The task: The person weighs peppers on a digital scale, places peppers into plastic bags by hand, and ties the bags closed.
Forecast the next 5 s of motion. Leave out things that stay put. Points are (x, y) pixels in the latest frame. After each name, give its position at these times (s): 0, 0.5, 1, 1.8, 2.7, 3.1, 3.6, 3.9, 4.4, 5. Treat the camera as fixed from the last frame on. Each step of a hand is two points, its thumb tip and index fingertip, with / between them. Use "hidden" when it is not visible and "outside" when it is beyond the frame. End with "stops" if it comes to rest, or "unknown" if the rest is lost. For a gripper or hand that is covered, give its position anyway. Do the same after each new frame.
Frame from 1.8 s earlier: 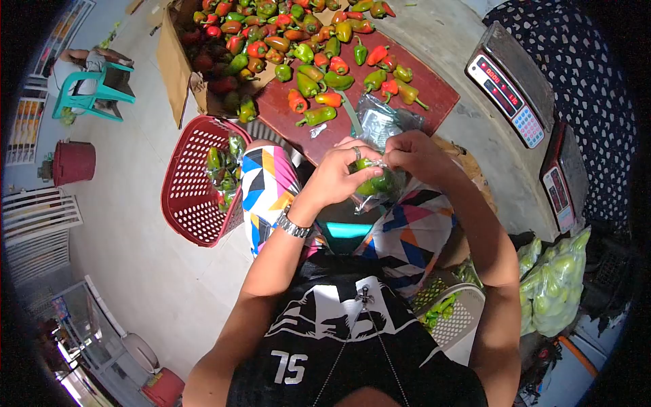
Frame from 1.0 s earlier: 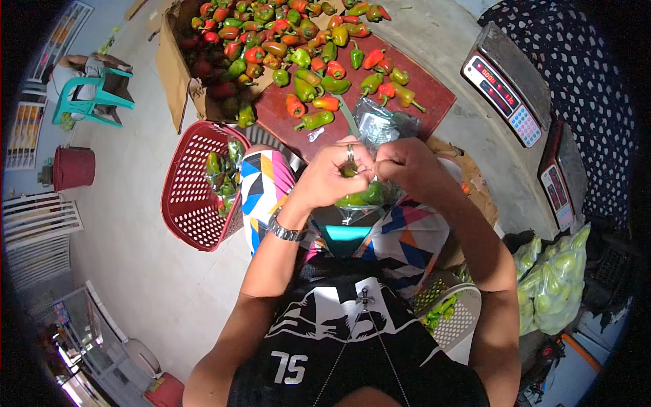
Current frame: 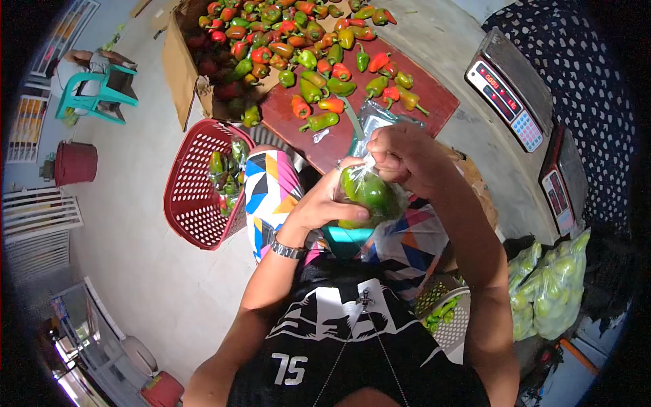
clear bag filled with green peppers: (368, 193) (342, 192) (309, 164) (227, 189) stops
greenish pack of plastic bags: (380, 124) (380, 124) (380, 124) (373, 144) (381, 149) (383, 145) (384, 153) (386, 148) (377, 140) (376, 144)
left hand: (365, 216)/(371, 163) (330, 203)/(347, 169) (281, 166)/(285, 147) (221, 190)/(221, 185) (362, 206)/(363, 203) (367, 181)/(361, 174) (359, 170)/(356, 169) (368, 161)/(364, 160) (363, 166)/(352, 163) (350, 166)/(351, 159)
right hand: (374, 144)/(389, 158) (390, 134)/(379, 139) (314, 182)/(324, 147) (372, 187)/(375, 171) (376, 171)/(379, 163) (375, 169)/(381, 162) (392, 159)/(399, 157) (361, 197)/(369, 181) (370, 182)/(367, 177) (387, 172)/(393, 172)

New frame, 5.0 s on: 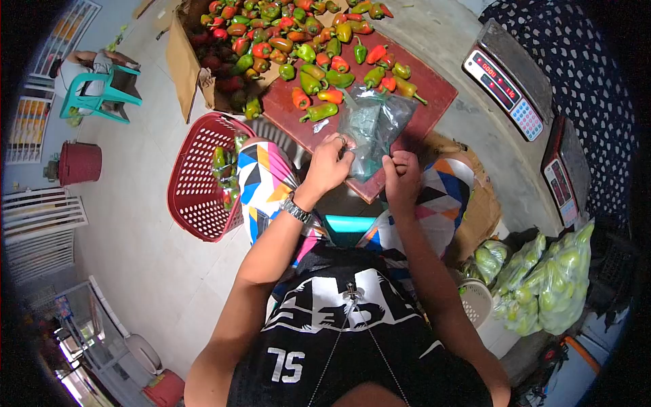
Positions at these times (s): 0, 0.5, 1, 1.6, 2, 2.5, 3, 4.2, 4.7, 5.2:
greenish pack of plastic bags: (372, 129) (375, 130) (380, 131) (380, 128) (384, 128) (382, 129) (387, 140) (375, 138) stops
sheaf of clear plastic bags: hidden (351, 147) (364, 150) (367, 155) (327, 159) (283, 114) (342, 119) (367, 134) (373, 134) (374, 135)
left hand: (349, 152)/(349, 146) (324, 138)/(333, 127) (352, 149)/(355, 145) (336, 174)/(340, 162) (320, 104)/(322, 100) (294, 41)/(306, 34) (382, 45)/(389, 27) (317, 150)/(297, 145) (308, 132)/(304, 136) (307, 134)/(293, 129)
right hand: (385, 158)/(392, 158) (388, 144)/(382, 148) (349, 177)/(370, 175) (373, 166)/(389, 165) (369, 168)/(386, 164) (376, 151)/(406, 134) (370, 162)/(424, 137) (426, 118)/(434, 123) (435, 116)/(443, 118) (451, 105)/(450, 106)

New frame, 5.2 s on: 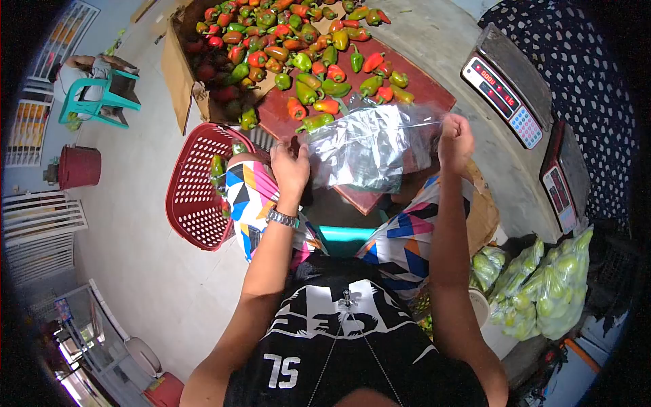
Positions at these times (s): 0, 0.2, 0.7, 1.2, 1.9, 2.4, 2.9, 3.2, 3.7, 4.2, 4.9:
clear plastic wrapper: (425, 127) (454, 129) (468, 188) (458, 199) hidden hidden hidden hidden hidden hidden hidden
single clear plastic bag: hidden hidden hidden (386, 180) (367, 197) (348, 191) (309, 205) (312, 196) (295, 191) (291, 177) (293, 177)
green pepper: (336, 89) (336, 89) (336, 89) (336, 89) (336, 89) (336, 89) (336, 89) (336, 89) (336, 89) (337, 78) (395, 73)
left hand: (302, 146)/(289, 141) (317, 154)/(306, 143) (399, 150)/(400, 156) (395, 160)/(397, 163) (371, 198)/(359, 195) (322, 184)/(307, 187) (269, 201)/(287, 180) (299, 215)/(312, 172) (273, 202)/(275, 173) (261, 190)/(269, 165) (262, 192)/(272, 163)
right hand: (449, 116)/(447, 117) (479, 135)/(479, 133) (501, 216)/(498, 217) (491, 218)/(488, 220) (375, 188)/(391, 171) (378, 190)/(386, 194) (334, 197)/(323, 185) (318, 188)/(314, 178) (314, 192)/(303, 188) (334, 84)/(337, 73) (398, 56)/(388, 61)

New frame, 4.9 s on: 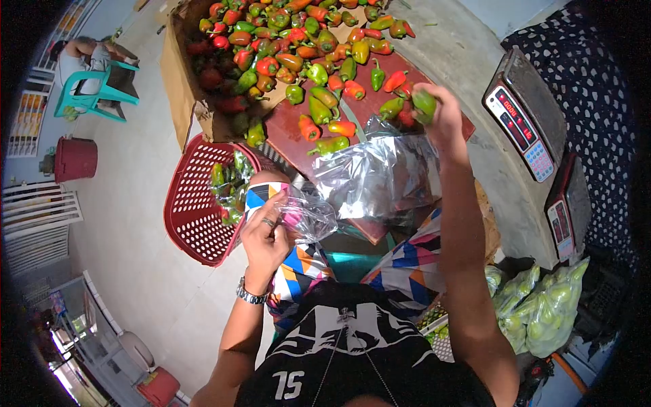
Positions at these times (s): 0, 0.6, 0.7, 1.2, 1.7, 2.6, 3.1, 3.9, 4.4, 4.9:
green pepper: (424, 104) (419, 95) (427, 89) (479, 129) (543, 113) (557, 114) (547, 115) stops
green and red pepper: (392, 107) (403, 98) (405, 70) (480, 98) (545, 94) (539, 96) stops
olive-brown pepper with long stem: (423, 121) (423, 121) (423, 121) (423, 121) (423, 121) (423, 121) (423, 121) (419, 110) (440, 101) (470, 116)
right hand: (429, 85)/(416, 88) (382, 91)/(391, 89) (414, 55)/(396, 71) (492, 90)/(463, 88) (535, 92)/(551, 100) (560, 104)/(556, 103) (551, 102)/(555, 114) (417, 116)/(420, 104) (447, 90)/(427, 94) (478, 100)/(460, 106)

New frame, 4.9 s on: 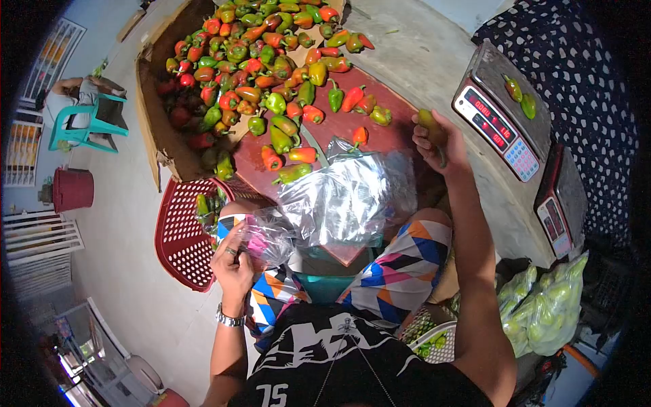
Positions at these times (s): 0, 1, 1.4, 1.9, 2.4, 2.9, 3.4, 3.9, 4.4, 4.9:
olive-brown pepper with long stem: (430, 126) (379, 117) (382, 125) (380, 127) (376, 126) (363, 119) (384, 119) (547, 126) (537, 120) (540, 122)
right hand: (436, 108)/(417, 118) (393, 91)/(366, 118) (397, 95)/(370, 106) (397, 92)/(371, 119) (394, 95)/(366, 114) (369, 112)/(358, 108) (393, 97)/(374, 111) (542, 123)/(548, 134) (542, 118)/(538, 119) (565, 142)/(554, 141)

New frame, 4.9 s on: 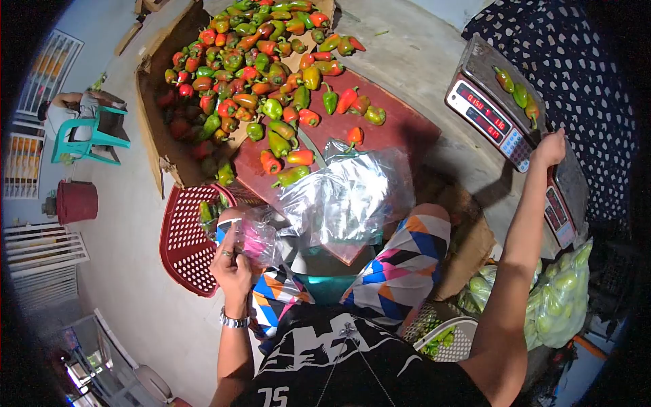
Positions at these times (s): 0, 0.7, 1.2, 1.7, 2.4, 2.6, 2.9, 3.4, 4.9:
orange-red pepper: (299, 158) (299, 158) (299, 158) (320, 110) (516, 103) stops
right hand: (560, 129)/(550, 129) (373, 121)/(377, 124) (323, 148)/(323, 135) (318, 120)/(324, 107) (517, 109)/(529, 102) (500, 149)/(509, 147) (408, 223)/(422, 207) (476, 164)/(478, 165) (275, 151)/(272, 130)

